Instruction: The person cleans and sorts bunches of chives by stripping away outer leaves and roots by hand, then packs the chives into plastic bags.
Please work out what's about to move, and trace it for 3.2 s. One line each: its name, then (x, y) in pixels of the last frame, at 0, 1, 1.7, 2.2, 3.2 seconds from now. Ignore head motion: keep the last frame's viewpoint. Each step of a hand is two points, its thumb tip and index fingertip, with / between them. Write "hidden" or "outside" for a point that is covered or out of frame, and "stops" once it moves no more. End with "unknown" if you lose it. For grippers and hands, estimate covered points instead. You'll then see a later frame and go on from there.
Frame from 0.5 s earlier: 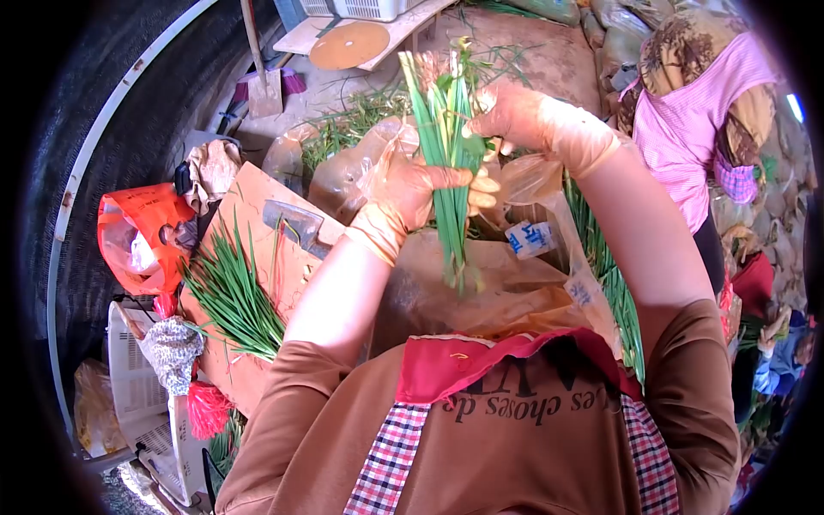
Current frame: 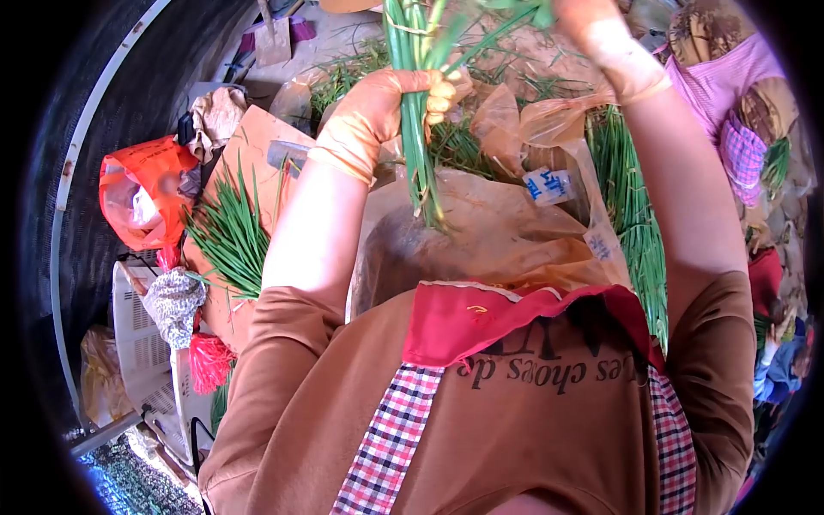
bunch of green chives: (415, 88) (472, 100) (460, 131) (407, 139) hidden
translucent orange plastic bag: (438, 139) (438, 139) (428, 107) (434, 69) (473, 86)
left hand: (432, 76)/(456, 80) (496, 107)/(485, 97) (383, 75)/(378, 80) (365, 59)/(365, 68) (356, 89)/(339, 69)
right hand: outside (525, 133)/(536, 116) (475, 144)/(475, 130) (434, 159)/(432, 151) (484, 126)/(484, 125)

